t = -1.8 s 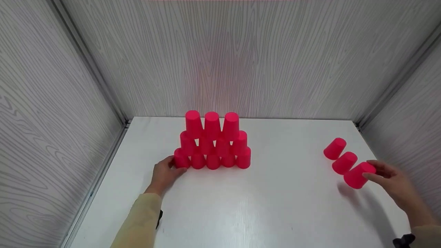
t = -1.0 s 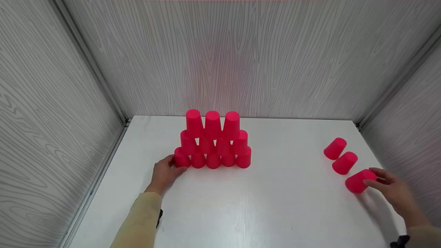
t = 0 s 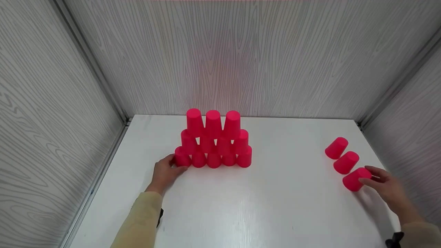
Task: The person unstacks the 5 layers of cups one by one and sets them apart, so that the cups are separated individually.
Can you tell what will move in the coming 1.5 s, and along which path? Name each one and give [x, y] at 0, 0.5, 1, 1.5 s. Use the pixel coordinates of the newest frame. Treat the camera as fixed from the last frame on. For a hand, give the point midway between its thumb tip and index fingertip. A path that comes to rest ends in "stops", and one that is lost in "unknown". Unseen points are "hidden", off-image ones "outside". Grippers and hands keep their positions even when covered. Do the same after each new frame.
right hand: [359, 169] [362, 163] [348, 132] [288, 113]

